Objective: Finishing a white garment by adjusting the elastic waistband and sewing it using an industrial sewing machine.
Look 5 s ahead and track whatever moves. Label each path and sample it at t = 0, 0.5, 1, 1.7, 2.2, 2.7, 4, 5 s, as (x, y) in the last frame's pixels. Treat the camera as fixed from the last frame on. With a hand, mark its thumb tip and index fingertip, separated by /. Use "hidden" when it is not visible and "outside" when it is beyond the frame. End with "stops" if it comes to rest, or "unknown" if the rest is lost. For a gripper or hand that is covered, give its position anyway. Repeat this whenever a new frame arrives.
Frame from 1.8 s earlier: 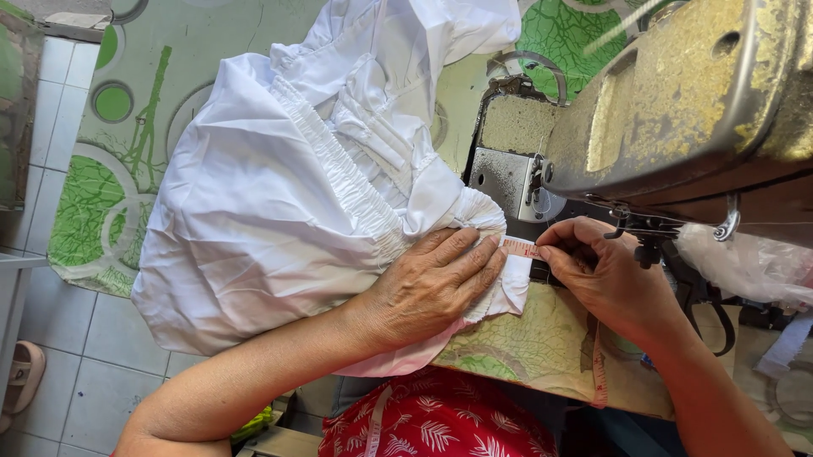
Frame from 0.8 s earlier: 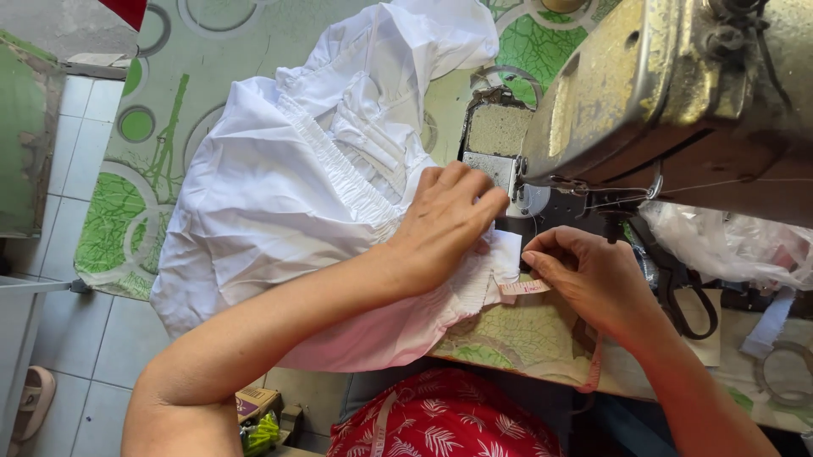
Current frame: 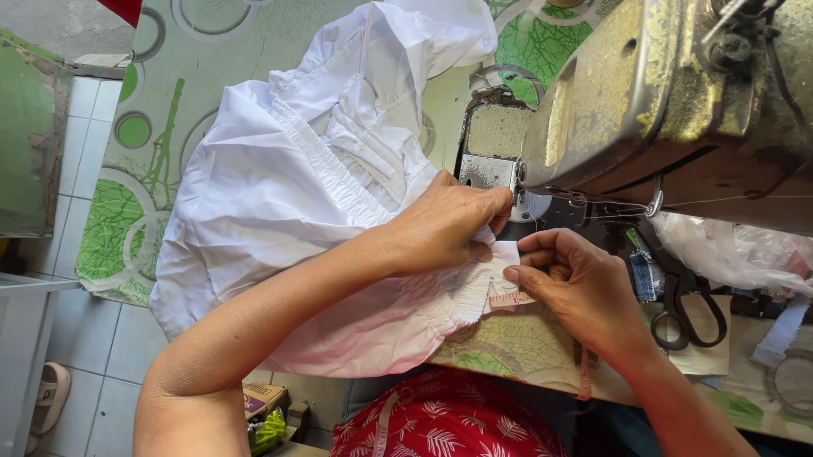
pink measuring tape: (584, 362) (584, 362) (584, 362) (584, 362) (584, 362) (584, 362) (567, 339) (591, 354)
left hand: (487, 258)/(495, 229) (487, 265)/(493, 245) (484, 254)/(495, 234) (480, 247)/(488, 236) (482, 246)/(493, 213) (488, 276)/(486, 268) (475, 271)/(492, 254) (478, 274)/(490, 253)
right hand: (513, 274)/(518, 248) (516, 275)/(527, 249) (513, 271)/(520, 244) (512, 263)/(515, 252) (507, 261)/(509, 241) (515, 264)/(514, 243) (531, 239)/(531, 227) (536, 263)/(510, 239)

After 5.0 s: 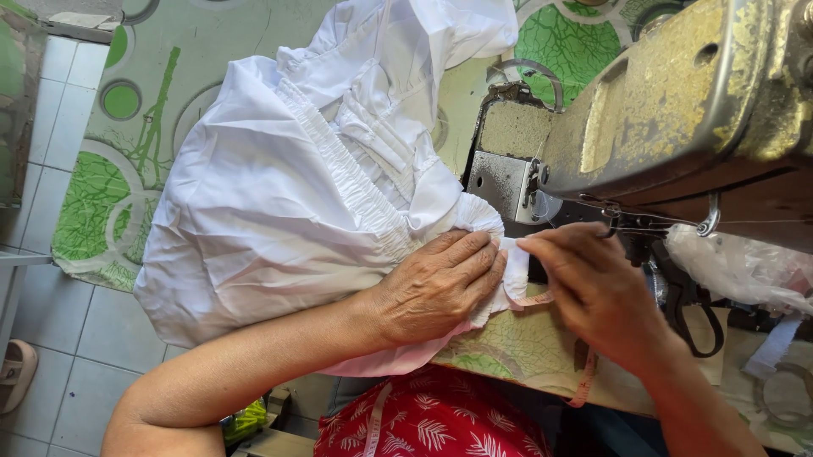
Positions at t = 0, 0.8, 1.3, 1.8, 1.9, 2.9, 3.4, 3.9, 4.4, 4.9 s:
white garment with elastic waistband: (328, 193) (343, 182) (346, 167) (349, 162) (351, 163) (346, 161) (348, 159) (346, 160) (346, 166) (352, 175)
left hand: (489, 277)/(504, 256) (512, 253)/(528, 237) (519, 239)/(535, 216) (518, 232)/(537, 210) (518, 231)/(536, 210) (517, 230)/(533, 215) (519, 228)/(535, 211) (517, 226)/(537, 212) (527, 275)/(523, 231) (504, 280)/(519, 265)
right hand: (548, 269)/(525, 243) (555, 258)/(531, 229) (567, 252)/(535, 213) (572, 248)/(539, 212) (572, 248)/(539, 213) (558, 243)/(533, 202) (557, 240)/(535, 200) (557, 239)/(538, 198) (564, 253)/(533, 234) (565, 256)/(535, 240)

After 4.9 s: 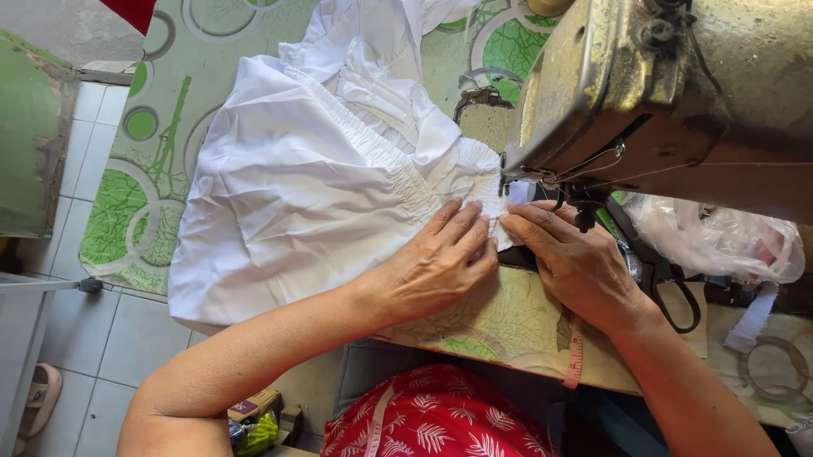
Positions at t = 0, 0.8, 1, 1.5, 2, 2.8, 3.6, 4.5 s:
left hand: (479, 260)/(491, 245) (481, 260)/(497, 243) (487, 248)/(495, 236) (494, 241)/(495, 235) (501, 229)/(491, 231) (498, 262)/(503, 247) (498, 248)/(499, 230) (492, 241)/(499, 225)
right hand: (537, 237)/(506, 223) (518, 241)/(504, 231) (524, 248)/(508, 237) (525, 251)/(508, 241) (528, 255)/(508, 240) (547, 235)/(517, 221) (541, 244)/(510, 230) (536, 235)/(507, 218)

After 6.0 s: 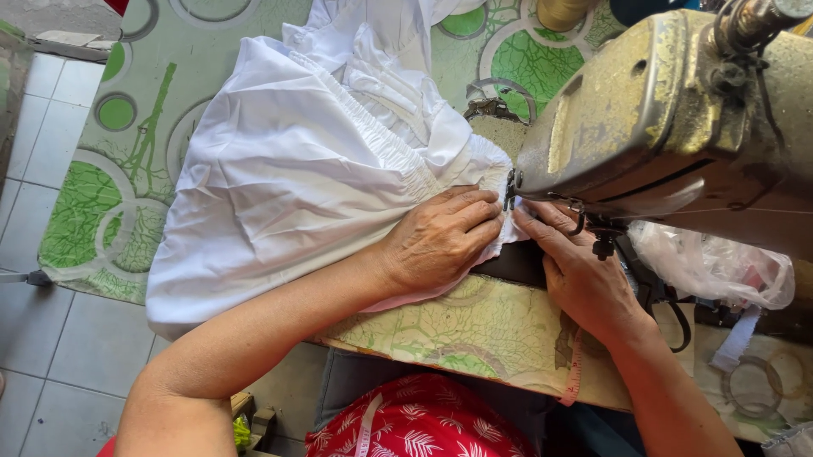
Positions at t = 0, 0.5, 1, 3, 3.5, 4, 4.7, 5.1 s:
white garment with elastic waistband: (330, 168) (323, 169) (335, 169) (317, 165) (244, 195) (243, 279) (220, 286) (202, 291)
black scissors: (654, 292) (654, 292) (654, 292) (654, 292) (654, 292) (654, 292) (624, 265) (588, 338)
left hand: (497, 237)/(504, 225) (497, 231)/(496, 223) (503, 233)/(505, 221) (497, 214)/(489, 215) (406, 249)/(409, 244) (413, 407)/(402, 363) (393, 352)/(386, 341) (357, 366)/(345, 370)
right hand: (548, 246)/(512, 215) (737, 328)/(710, 292) (811, 338)/outside unknown

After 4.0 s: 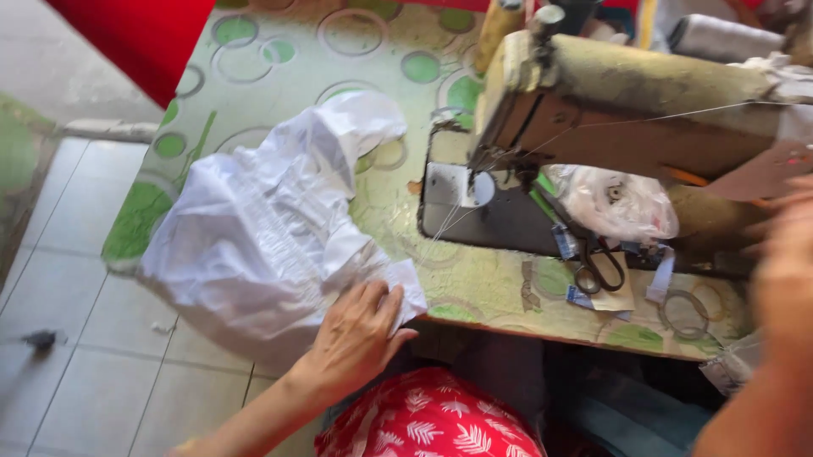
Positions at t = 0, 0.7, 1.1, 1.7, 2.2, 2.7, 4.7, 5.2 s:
white garment with elastic waistband: (280, 228) (259, 244) (251, 238) (249, 237) (253, 244) (262, 241) hidden (389, 187)
black scissors: (587, 248) (568, 231) (537, 268) (480, 280) (505, 277) (465, 270) hidden (594, 280)
left hand: (411, 330)/(400, 292) (392, 291)/(386, 280) (365, 294)/(357, 295) (365, 291)/(356, 292) (371, 294)/(363, 282) (388, 299)/(378, 265) unknown

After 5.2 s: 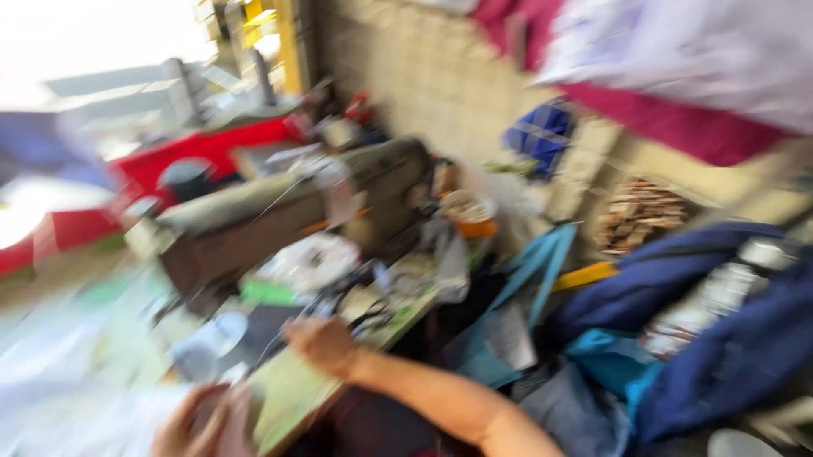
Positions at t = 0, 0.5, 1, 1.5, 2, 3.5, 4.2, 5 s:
white garment with elastic waistband: (114, 413) outside outside outside outside outside outside outside
black scissors: (333, 328) (328, 346) (279, 374) (281, 371) (282, 345) (273, 389) (274, 390) (310, 326)
left hand: (240, 386)/(241, 372) (195, 443)/(193, 407) (204, 435)/(190, 408) (217, 409)/(215, 412) (205, 399)/(205, 399) (172, 406)/(174, 404) (173, 411)/(180, 409) outside/(196, 452)
right hand: (299, 340)/(294, 340) (270, 371)/(273, 364) (222, 403)/(224, 399) (236, 398)/(245, 397) (232, 361)/(235, 361) (207, 421)/(209, 417) (206, 415)/(211, 416) (257, 347)/(242, 344)

